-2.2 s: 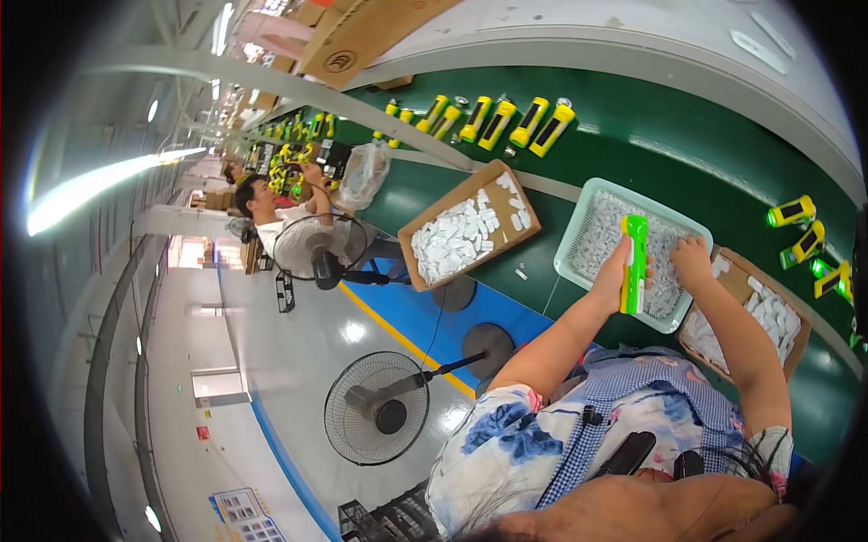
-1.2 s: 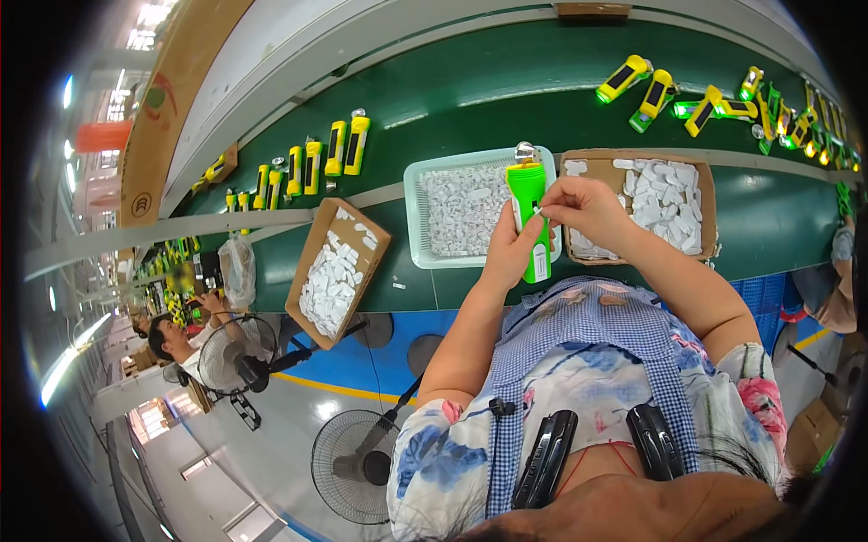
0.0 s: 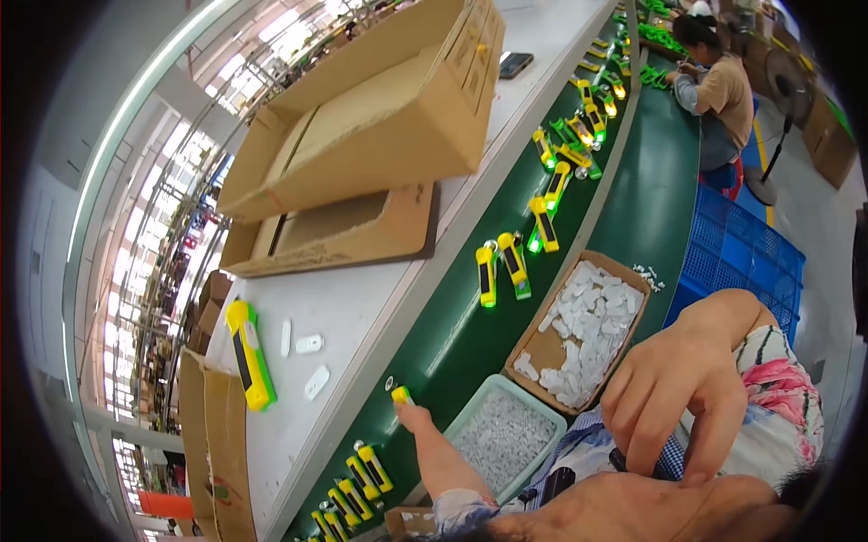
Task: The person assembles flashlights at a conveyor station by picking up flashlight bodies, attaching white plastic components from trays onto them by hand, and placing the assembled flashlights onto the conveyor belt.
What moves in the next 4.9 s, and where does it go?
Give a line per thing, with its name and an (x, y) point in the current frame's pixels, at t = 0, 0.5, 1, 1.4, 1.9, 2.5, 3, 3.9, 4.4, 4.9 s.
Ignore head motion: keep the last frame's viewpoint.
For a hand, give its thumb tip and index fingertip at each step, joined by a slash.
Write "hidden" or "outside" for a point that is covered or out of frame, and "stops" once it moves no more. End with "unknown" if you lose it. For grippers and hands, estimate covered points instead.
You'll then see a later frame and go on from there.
yellow and green flashlight: (403, 398) (397, 429) stops
bunch of open flashlight shells: hidden hidden hidden (432, 64) (486, 43) (554, 18) (674, 71) (666, 117) stops
bunch of open flashlights with reflectors: hidden (478, 11) (478, 11) (478, 11) (478, 11) (478, 11) (478, 11) (478, 11) (409, 78) (400, 75)
left hand: (414, 408)/(392, 405) (510, 346)/(504, 329) unknown
right hand: (693, 478)/(682, 491) (701, 123)/(687, 128) (426, 58)/(406, 40) (440, 63)/(413, 57) (479, 48)/(451, 40) (551, 22)/(536, 19) (674, 70)/(661, 51) (647, 79)/(642, 77) (365, 113)/(357, 83) (400, 105)/(383, 100)

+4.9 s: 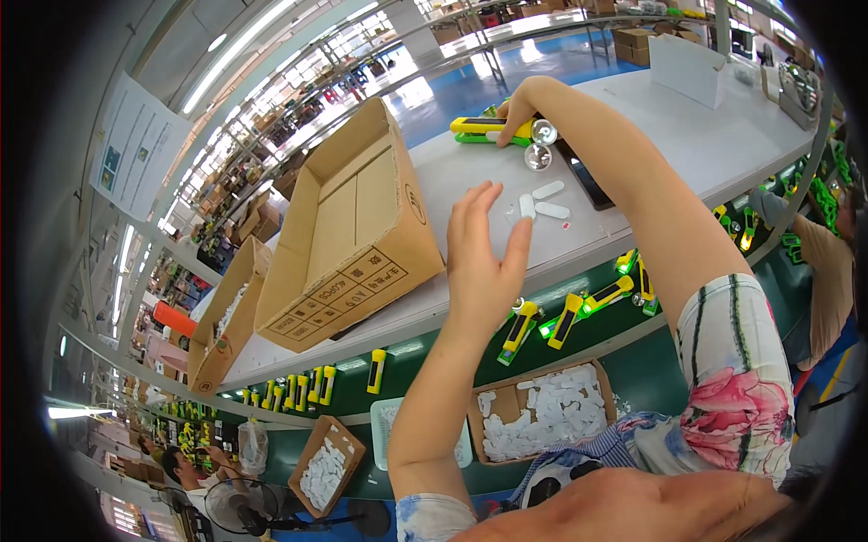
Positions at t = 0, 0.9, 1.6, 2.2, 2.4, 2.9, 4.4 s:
yellow and green flashlight: (508, 320) (508, 320) (508, 320) (508, 320) (508, 320) (476, 326) (483, 417)
bunch of open flashlights with reflectors: (505, 131) (698, 135) (771, 281) (766, 296) (772, 296) (766, 304) (766, 304)
left hand: (523, 225)/(498, 188) (708, 202)/(724, 206) (749, 275)/(769, 279) (737, 314)/(742, 330) (657, 339)/(659, 337) (474, 345)/(460, 326) (495, 423)/(495, 413)
right hand: (507, 149)/(507, 124) (677, 139)/(659, 117) (760, 297)/(761, 275) (747, 313)/(755, 292) (749, 306)/(758, 280) (589, 384)/(587, 378) (576, 392)/(578, 382)

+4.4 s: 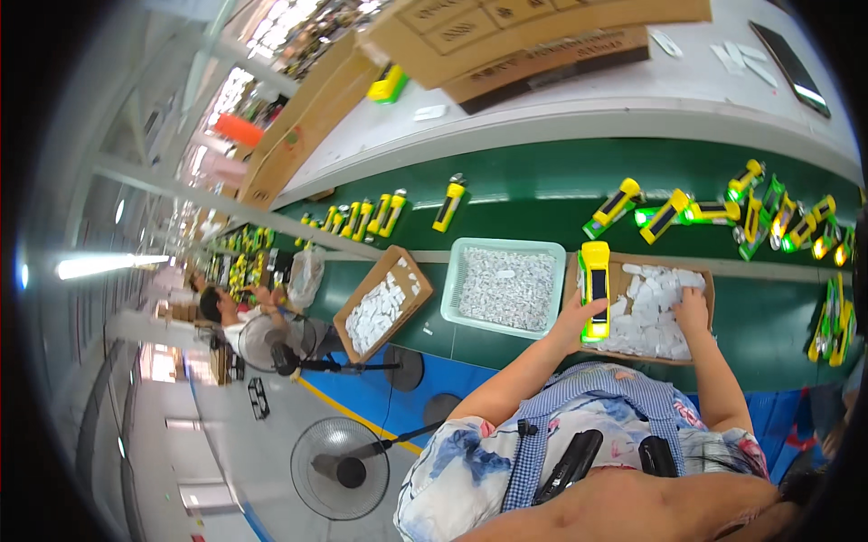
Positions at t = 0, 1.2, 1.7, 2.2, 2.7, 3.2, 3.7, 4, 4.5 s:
yellow and green flashlight: (594, 291) (591, 301) (579, 305) (582, 292) (554, 291) (562, 292) (567, 292) (568, 292) (576, 285)
left hand: (604, 303)/(602, 292) (603, 321)/(593, 295) (579, 311)/(584, 296) (565, 283)/(588, 286) (536, 278)/(570, 274) (561, 284)/(569, 278) (561, 285)/(574, 280) (560, 281)/(572, 273) (543, 278)/(576, 267)
right hand: (675, 302)/(680, 292) (609, 306)/(610, 310) (635, 304)/(638, 311) (578, 323)/(594, 297) (563, 333)/(568, 306) (572, 322)/(581, 301) (567, 329)/(574, 304) (568, 329)/(581, 298) (574, 312)/(589, 285)

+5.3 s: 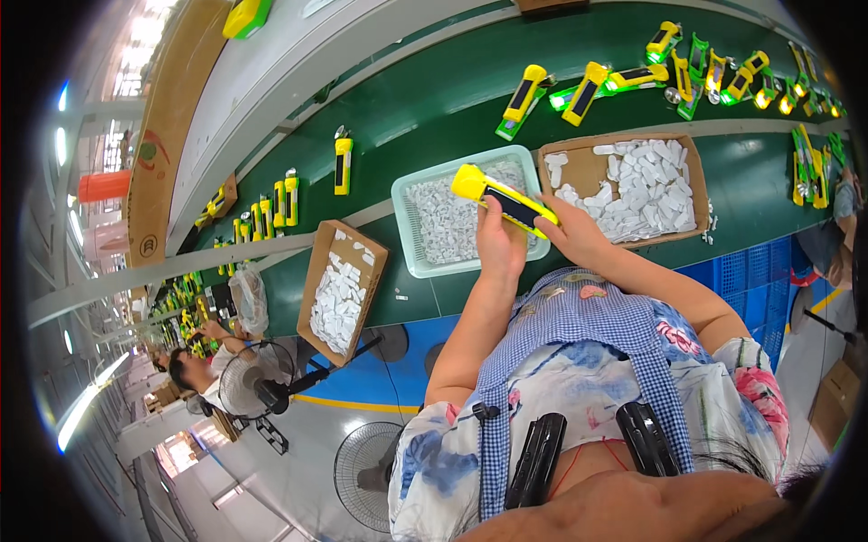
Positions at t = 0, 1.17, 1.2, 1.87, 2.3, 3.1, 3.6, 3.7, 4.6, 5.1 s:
yellow and green flashlight: (505, 202) (455, 227) (456, 226) (508, 222) (531, 224) (511, 227) (399, 143) (358, 147) (351, 174) (351, 174)
yellow and green flashlight: (522, 99) (522, 99) (522, 99) (522, 99) (522, 99) (522, 99) (522, 99) (522, 99) (489, 108) (532, 200)
left hand: (490, 198)/(497, 184) (433, 223)/(453, 217) (434, 221)/(454, 215) (512, 220)/(504, 202) (539, 227)/(529, 203) (519, 227)/(509, 217) (400, 161)/(386, 152) (366, 166)/(352, 156) (494, 119)/(489, 107) (533, 219)/(506, 184)
right hand: (536, 229)/(537, 209) (510, 186)/(505, 183) (512, 183)/(506, 181) (526, 209)/(519, 207) (550, 216)/(547, 210) (523, 216)/(514, 195) (540, 158)/(545, 126) (591, 165)/(597, 147) (617, 190)/(622, 176) (608, 165)/(611, 163)

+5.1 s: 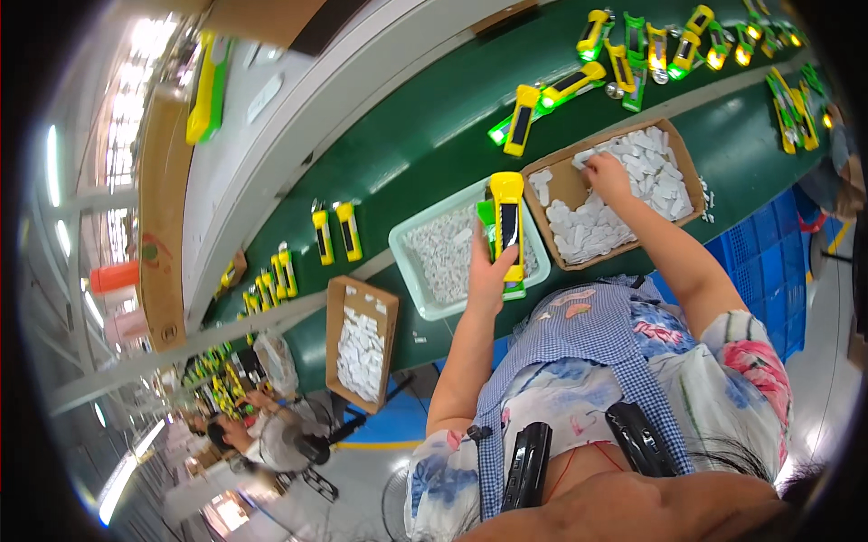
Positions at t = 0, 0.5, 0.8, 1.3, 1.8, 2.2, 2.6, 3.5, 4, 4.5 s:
yellow and green flashlight: (506, 233) (520, 215) (522, 215) (527, 222) (515, 224) (499, 224) (493, 235) (442, 273) (472, 265) (482, 269)
white oval plastic cover: (582, 160) (517, 228) (518, 223) hidden hidden hidden hidden hidden hidden hidden
left hand: (512, 251)/(482, 222) (547, 243)/(498, 214) (552, 243)/(511, 209) (522, 228)/(529, 222) (496, 220)/(512, 207) (498, 216)/(499, 205) (469, 231)/(489, 215) (424, 267)/(455, 257) (480, 253)/(476, 235) (497, 257)/(488, 236)
right hand: (583, 171)/(585, 169) (520, 231)/(533, 236) (518, 233)/(537, 236) (530, 218)/(538, 205) (526, 234)/(526, 209) (522, 237)/(513, 205) (521, 262)/(527, 248) (501, 216)/(495, 215) (494, 248)/(489, 243) (499, 250)/(497, 235)

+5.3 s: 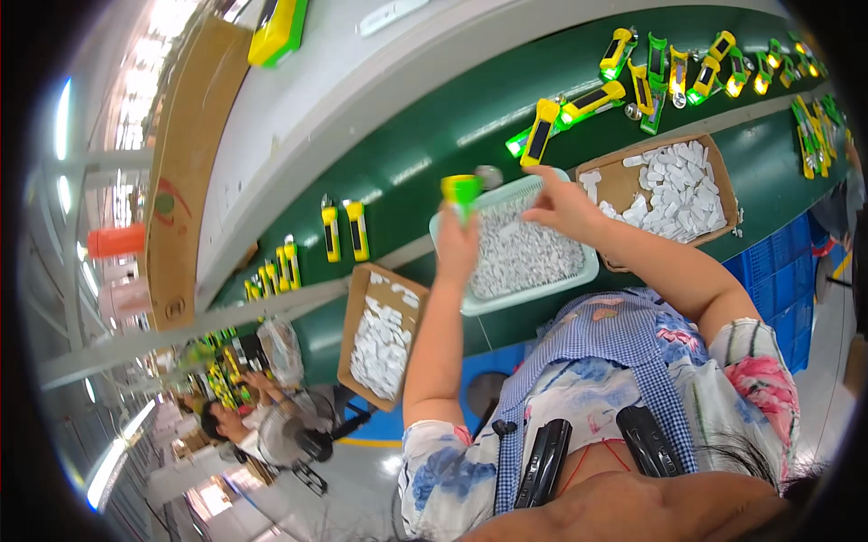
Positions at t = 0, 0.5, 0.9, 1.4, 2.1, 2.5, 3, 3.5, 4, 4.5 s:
yellow and green flashlight: (461, 198) (391, 211) stops
yellow and green flashlight: (538, 134) (538, 134) (537, 125) (562, 190) (596, 238) (592, 248) (624, 241) stops
left hand: (470, 214)/(450, 194) (457, 167)/(428, 146) (525, 152)/(511, 122) (522, 209)/(510, 180) (579, 233)/(563, 212) (541, 237)/(571, 225) (565, 234)/(592, 232) (590, 243)/(586, 227) (582, 243)/(583, 227) (595, 250)/(588, 228)
right hand: (536, 210)/(537, 177) (639, 203)/(641, 193) (631, 205)/(630, 194) (631, 214)/(631, 207) (620, 194)/(622, 196) (626, 201)/(633, 203) (592, 189)/(576, 183) (590, 200)/(575, 187) (586, 204)/(571, 188) (582, 205)/(566, 189)

